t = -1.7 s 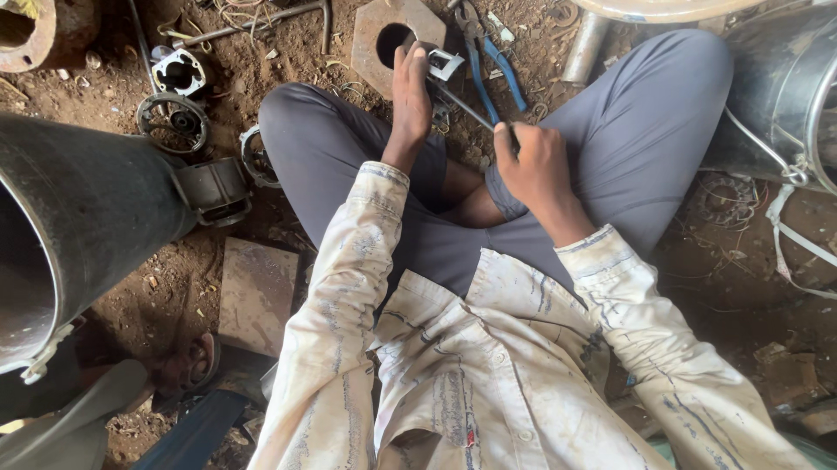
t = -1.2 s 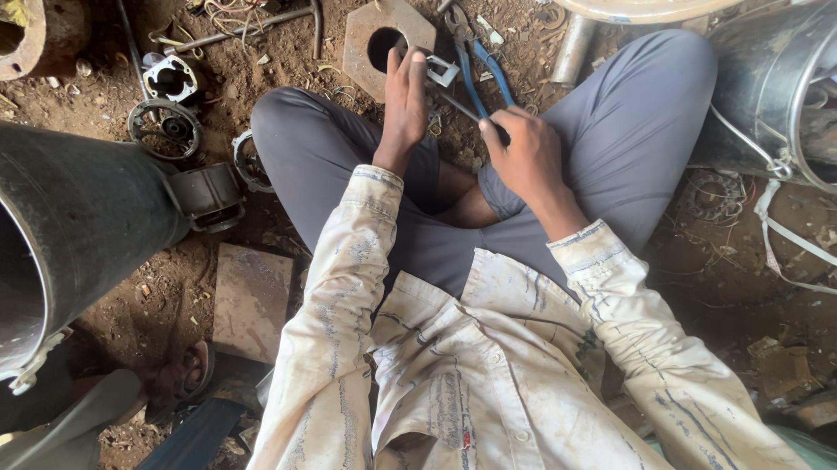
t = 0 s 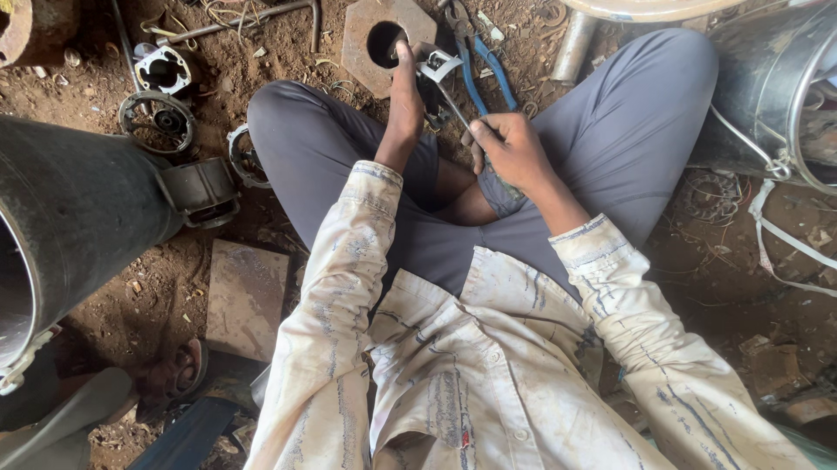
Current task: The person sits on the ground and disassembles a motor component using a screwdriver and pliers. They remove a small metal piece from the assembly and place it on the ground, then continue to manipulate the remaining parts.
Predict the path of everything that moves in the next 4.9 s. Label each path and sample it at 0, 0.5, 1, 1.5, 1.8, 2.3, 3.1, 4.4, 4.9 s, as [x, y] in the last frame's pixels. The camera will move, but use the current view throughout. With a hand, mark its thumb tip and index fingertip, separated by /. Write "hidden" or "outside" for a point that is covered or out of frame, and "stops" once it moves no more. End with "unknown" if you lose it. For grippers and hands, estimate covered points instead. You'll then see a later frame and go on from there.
green-handled screwdriver: [471, 129] [469, 129] [469, 130] [477, 122] [483, 120] [476, 124] [477, 133] [485, 135] [486, 140]
metal motor end housing with bracket: [433, 64] [438, 66] [442, 70] [448, 75] [455, 82] [444, 70] [449, 77] [441, 73] [450, 83]
left hand: [398, 46]/[440, 60] [406, 49]/[441, 55] [413, 51]/[440, 58] [428, 58]/[443, 48] [432, 67]/[451, 64] [413, 55]/[442, 59] [423, 54]/[449, 62] [412, 58]/[436, 44] [430, 69]/[444, 62]
right hand: [472, 125]/[467, 145] [469, 126]/[467, 146] [470, 127]/[469, 146] [471, 121]/[475, 135] [472, 120]/[480, 126] [471, 116]/[470, 130] [471, 117]/[468, 140] [475, 111]/[470, 133] [478, 108]/[470, 134]

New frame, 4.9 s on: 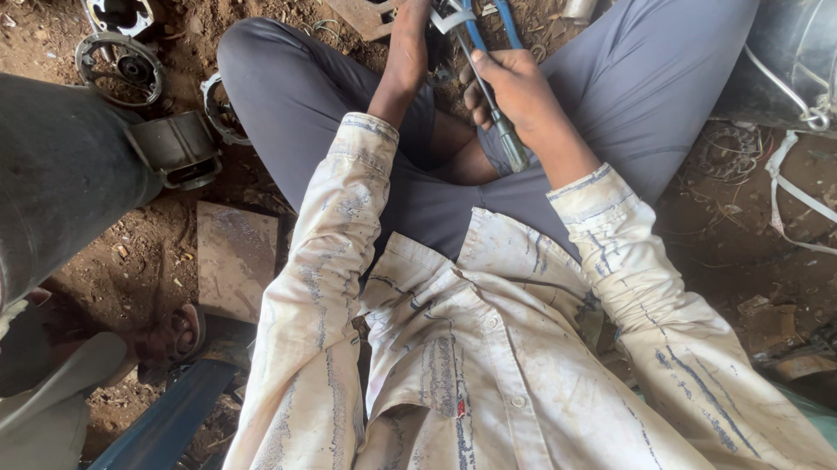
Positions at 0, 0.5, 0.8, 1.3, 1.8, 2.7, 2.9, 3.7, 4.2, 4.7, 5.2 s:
green-handled screwdriver: [484, 89] [490, 105] [482, 91] [480, 94] [482, 114] [474, 49] [472, 56] [488, 74] [488, 74] [483, 81] [475, 88]
metal motor end housing with bracket: [443, 21] [449, 43] [452, 45] [466, 56] [401, 7] [403, 9] [405, 9] [406, 20] [411, 28] [409, 23] [405, 25]
left hand: [420, 4]/outside [434, 15]/outside [439, 17]/outside [451, 20]/[453, 11] outside outside/[388, 6] outside/[391, 7] [389, 1]/[399, 2] [392, 1]/outside [390, 1]/outside [385, 1]/[396, 3]
right hand: [475, 50]/[466, 82] [470, 67]/[467, 94] [467, 73]/[476, 89] [474, 88]/[484, 101] [479, 128]/[470, 84] [486, 58]/[500, 72] [484, 58]/[503, 79] [504, 65]/[495, 105] [489, 81]/[496, 86] [491, 78]/[483, 101] [490, 82]/[473, 114]

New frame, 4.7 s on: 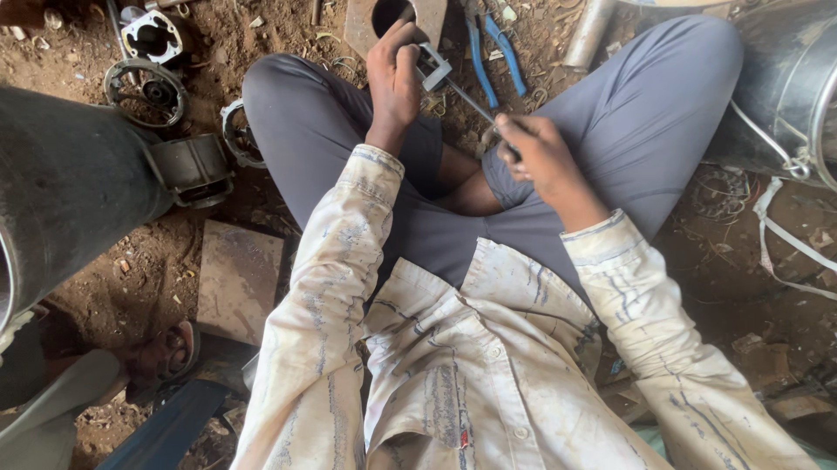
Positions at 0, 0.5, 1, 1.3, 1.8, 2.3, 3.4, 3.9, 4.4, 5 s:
green-handled screwdriver: [492, 121] [484, 127] [482, 124] [485, 127] [486, 134] [478, 127] [491, 109] [490, 111] [499, 125] [493, 140]
metal motor end housing with bracket: [426, 67] [423, 68] [423, 63] [424, 66] [426, 70] [425, 71] [429, 69] [431, 75] [436, 80] [445, 99]
left hand: [411, 47]/[417, 45] [406, 47]/[416, 49] [404, 44]/[418, 43] [405, 48]/[417, 47] [409, 52]/[422, 49] [403, 53]/[419, 48] [395, 27]/[411, 66] [401, 31]/[413, 58] [424, 56]/[427, 53] [431, 91]/[434, 69]
right hand: [500, 119]/[491, 139] [499, 122]/[481, 151] [497, 120]/[481, 151] [499, 121]/[480, 149] [493, 126]/[471, 143] [479, 133]/[471, 138] [493, 119]/[502, 108] [489, 121]/[497, 114] [506, 120]/[494, 130] [504, 134]/[486, 148]

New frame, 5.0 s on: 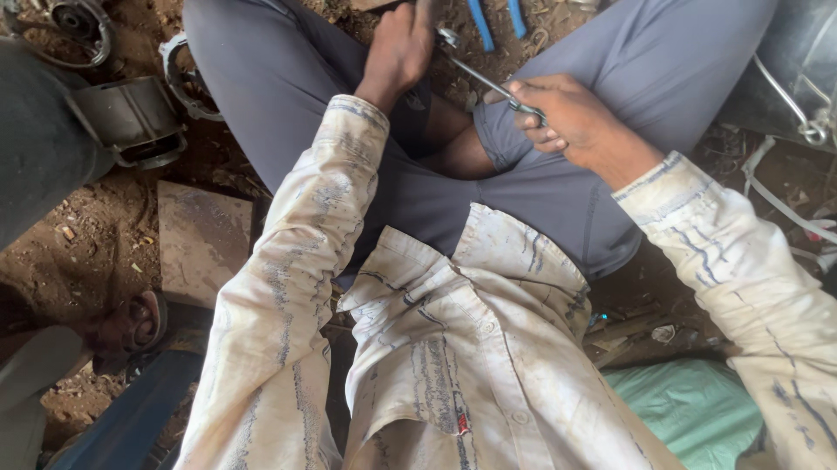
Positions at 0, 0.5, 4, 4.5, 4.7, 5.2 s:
green-handled screwdriver: [502, 93] [493, 104] outside outside outside outside
metal motor end housing with bracket: [441, 38] [447, 46] outside outside outside outside
left hand: [425, 26]/outside [437, 18]/[439, 10] outside outside outside outside
right hand: [516, 86]/[493, 103] [499, 108]/[497, 99] outside outside outside outside

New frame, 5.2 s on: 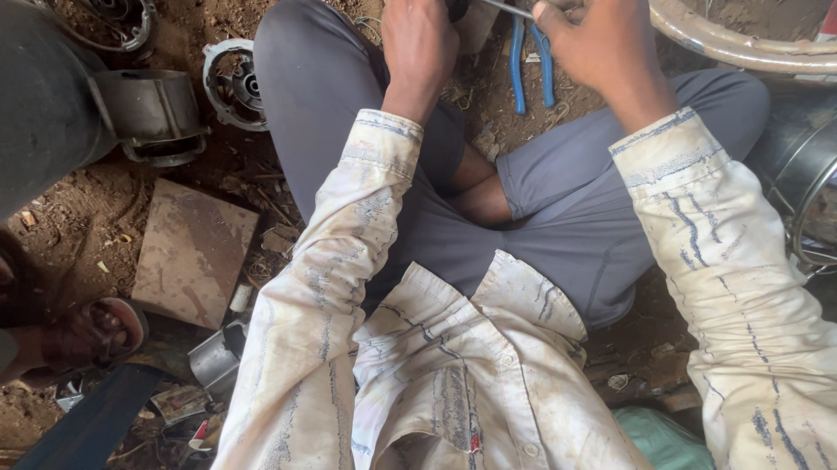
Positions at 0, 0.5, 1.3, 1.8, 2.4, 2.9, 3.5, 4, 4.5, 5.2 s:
green-handled screwdriver: [528, 14] [527, 15] [528, 13] [525, 9] [530, 3] [521, 11] [517, 11] outside outside [535, 11]
metal motor end housing with bracket: [456, 7] [456, 6] [456, 8] [461, 9] outside outside outside outside outside outside
left hand: [432, 18]/[437, 5] [435, 13]/outside [434, 15]/outside [448, 9]/outside [448, 28]/outside [449, 33]/outside [446, 28]/outside [446, 20]/outside [445, 27]/outside [454, 36]/outside
right hand: [544, 8]/outside [539, 10]/outside [538, 3]/[562, 3] outside/[558, 8] [538, 3]/[537, 21] [534, 13]/[538, 19] [544, 42]/[542, 7] outside [531, 27]/[544, 28] [545, 30]/outside

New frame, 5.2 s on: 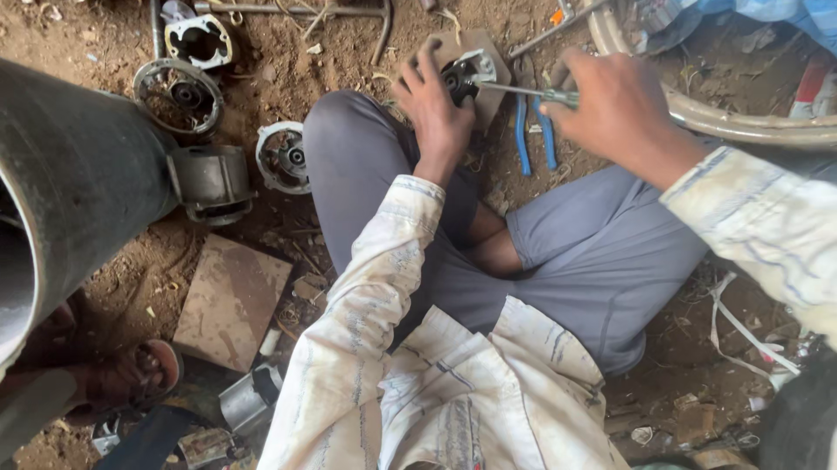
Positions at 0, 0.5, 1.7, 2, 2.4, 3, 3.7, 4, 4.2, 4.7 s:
green-handled screwdriver: [536, 93] [532, 90] [520, 81] [516, 82] [508, 95] [499, 85] [522, 82] [523, 95] [519, 81] [525, 77]
metal motor end housing with bracket: [464, 76] [462, 81] [460, 74] [462, 73] [461, 65] [463, 64] [471, 44] stops
left hand: [465, 104]/[436, 42] [395, 46]/[424, 38] [408, 45]/[441, 53] [416, 46]/[445, 54] [424, 47]/[445, 60] [424, 48]/[442, 66] [436, 70]/[435, 51] [481, 157]/[481, 130] [492, 188]/[489, 159] [493, 246]/[481, 215]
right hand: [545, 109]/[564, 84] [535, 102]/[556, 84] [527, 95]/[550, 76] [519, 87]/[553, 80] [515, 103]/[514, 114] [519, 106]/[534, 96] [537, 94]/[549, 79] [525, 104]/[551, 96] [532, 96]/[540, 80] [534, 88]/[545, 76]

